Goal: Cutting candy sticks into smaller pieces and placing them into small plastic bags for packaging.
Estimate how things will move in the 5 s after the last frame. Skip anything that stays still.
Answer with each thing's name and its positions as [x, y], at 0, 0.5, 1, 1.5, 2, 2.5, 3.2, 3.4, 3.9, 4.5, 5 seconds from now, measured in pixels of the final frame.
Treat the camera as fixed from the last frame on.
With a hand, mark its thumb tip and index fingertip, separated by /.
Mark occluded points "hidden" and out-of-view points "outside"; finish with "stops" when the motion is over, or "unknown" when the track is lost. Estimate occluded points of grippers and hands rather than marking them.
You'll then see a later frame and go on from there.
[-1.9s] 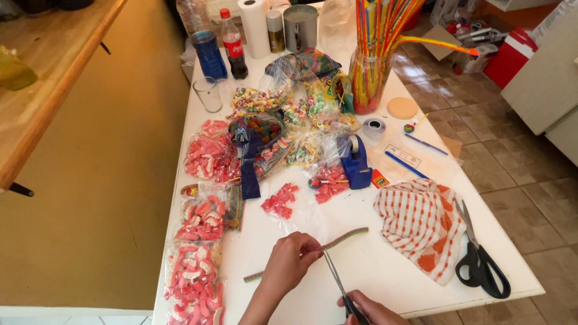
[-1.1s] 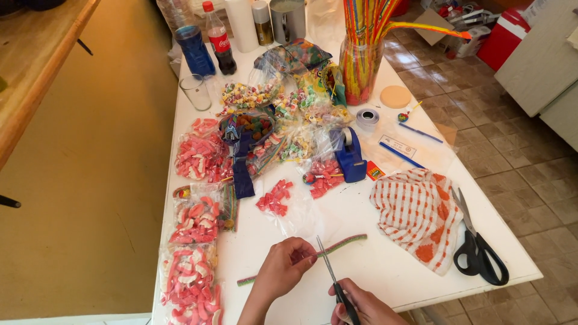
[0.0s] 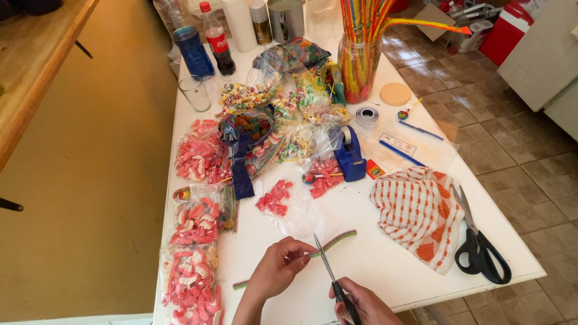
black-handled scissors: [336, 284] [351, 255] [353, 224] [354, 207] [351, 286] [333, 280] [365, 292] [399, 265] [396, 250] [389, 245] [389, 245]
rainbow candy strip pieces: [313, 254] [321, 257] [317, 263] [328, 241] [328, 241] [329, 248] [329, 245] [346, 239] [344, 241] [335, 272] [356, 260]
left hand: [308, 258]/[316, 253] [319, 265]/[315, 257] [306, 276]/[309, 271] [316, 267]/[313, 269] [317, 269]/[309, 267] [315, 273]/[313, 273] [307, 262]/[306, 260] [340, 239]/[336, 239] [319, 255]/[330, 236] [337, 276]/[331, 259] [299, 253]/[312, 249]
right hand: [335, 297]/[331, 300] [337, 270]/[346, 259] [343, 232]/[356, 223] [350, 216]/[363, 205] [369, 307]/[367, 318] [350, 293]/[356, 302] [383, 310]/[378, 305] [394, 283]/[415, 281] [397, 265]/[401, 248] [351, 281]/[336, 257] [369, 266]/[361, 254]

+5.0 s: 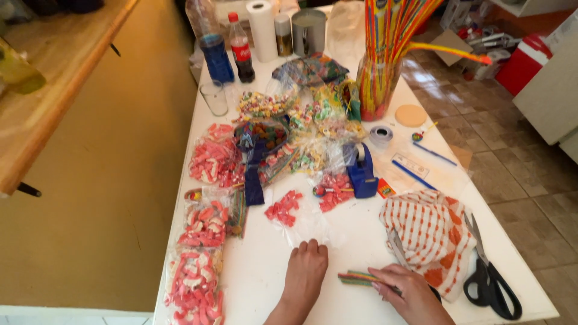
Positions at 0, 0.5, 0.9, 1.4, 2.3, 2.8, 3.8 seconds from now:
rainbow candy strip pieces: [361, 278] [366, 265] [366, 264] [350, 248] [320, 227] [322, 224] [299, 233]
small clear bag with pink candies: [294, 216] [294, 216] [293, 215] [295, 216] [311, 233] [316, 228] [300, 235]
left hand: [304, 265]/[317, 263] [327, 258]/[319, 251] [321, 247]/[321, 248] [320, 238]/[321, 239] [354, 253]/[353, 252] [334, 256]/[336, 250] [282, 257]/[297, 245]
right hand: [374, 286]/[366, 272] [381, 276]/[375, 260] [380, 276]/[374, 259] [360, 259]/[357, 242] [339, 245]/[335, 222] [349, 258]/[348, 222] [363, 266]/[356, 269]

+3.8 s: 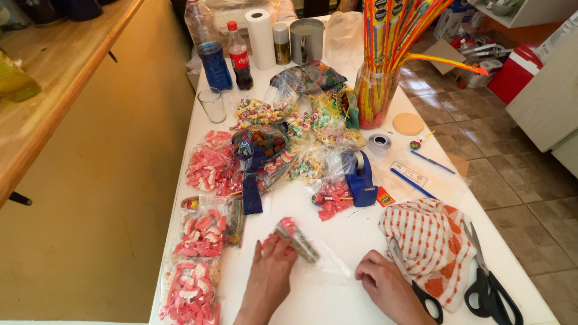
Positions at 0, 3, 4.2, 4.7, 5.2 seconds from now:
black-handled scissors: [414, 284] [414, 284] [414, 284] [414, 284] [427, 285]
rainbow candy strip pieces: [298, 243] hidden [281, 255] stops
small clear bag with pink candies: [300, 246] hidden [217, 273] stops
long orange and yellow candy wrapper: hidden outside [271, 223] [275, 227] [291, 229]
left hand: [281, 268]/[296, 256] [303, 223]/[308, 222] [282, 194]/[279, 168] [285, 202]/[290, 171] [303, 211]/[306, 178]
right hand: [363, 277]/[357, 280] outside unknown

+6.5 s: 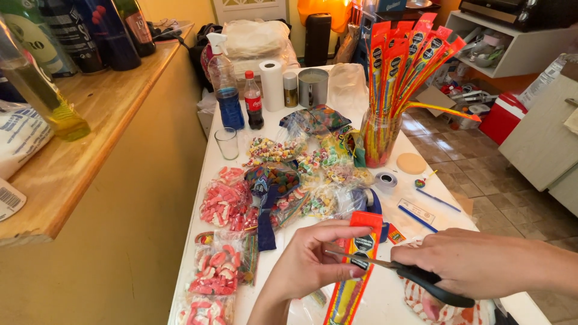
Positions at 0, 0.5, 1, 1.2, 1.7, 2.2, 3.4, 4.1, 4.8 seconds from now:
black-handled scissors: [403, 270] [443, 272] [430, 295] [450, 300] stops
long orange and yellow candy wrapper: [352, 275] [345, 290] [343, 277] [354, 285] [432, 287] [451, 228] [405, 220] [372, 237] [354, 251]
orange wrapper end with black label: hidden [359, 220] [341, 193] [355, 198] [380, 262] stops
left hand: [360, 274]/[366, 231] [358, 267]/[360, 219] [354, 243]/[340, 194] [369, 249]/[352, 201] [374, 266]/[380, 261] [419, 269]/[418, 287] [383, 244]/[373, 229] [374, 249]/[368, 224] [368, 263]/[382, 238]
right hand: [431, 275]/[411, 272] [454, 301]/[432, 265] [426, 313]/[437, 292] [359, 324]/[357, 287] [422, 295]/[416, 284] [473, 218]/[449, 206] [467, 204]/[486, 185] [474, 209]/[471, 196] [448, 236]/[441, 226]

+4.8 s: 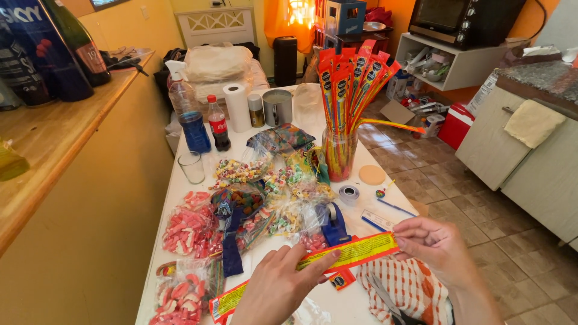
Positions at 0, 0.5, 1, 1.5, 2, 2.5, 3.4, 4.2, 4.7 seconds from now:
long orange and yellow candy wrapper: [312, 267] [291, 240] [328, 224] [314, 232] [326, 190] [329, 162] [278, 161] [253, 206] [296, 233]
long rainbow candy strip: hidden hidden hidden hidden hidden hidden [396, 221] [424, 242] outside
left hand: [323, 278]/[334, 252] [300, 242]/[326, 213] [301, 242]/[290, 223] [241, 218]/[258, 234] [320, 137]/[270, 145] [313, 77]/[294, 82] [193, 90]/[189, 60] [175, 199]/[169, 190] [219, 232]/[215, 222]
right hand: [397, 244]/[391, 234] [393, 236]/[399, 230] [406, 246]/[409, 234] [399, 236]/[399, 231] [373, 245]/[367, 239] [359, 243]/[347, 238] [427, 236]/[429, 228] [471, 204]/[471, 193] [383, 321]/[382, 319]

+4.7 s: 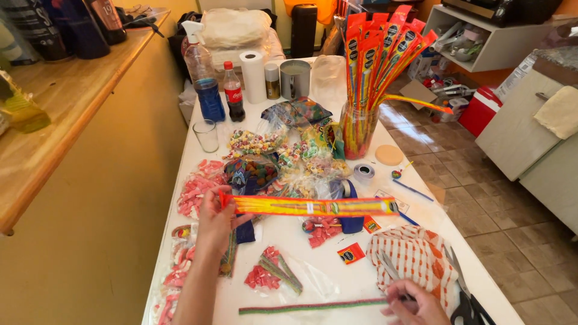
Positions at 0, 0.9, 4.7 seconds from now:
long orange and yellow candy wrapper: [309, 207] [301, 234] [409, 239]
left hand: [232, 201]/[229, 191] [227, 251]/[221, 244] unknown
right hand: [390, 297]/[389, 295] [344, 255]/[354, 241] [408, 248]/[412, 234]

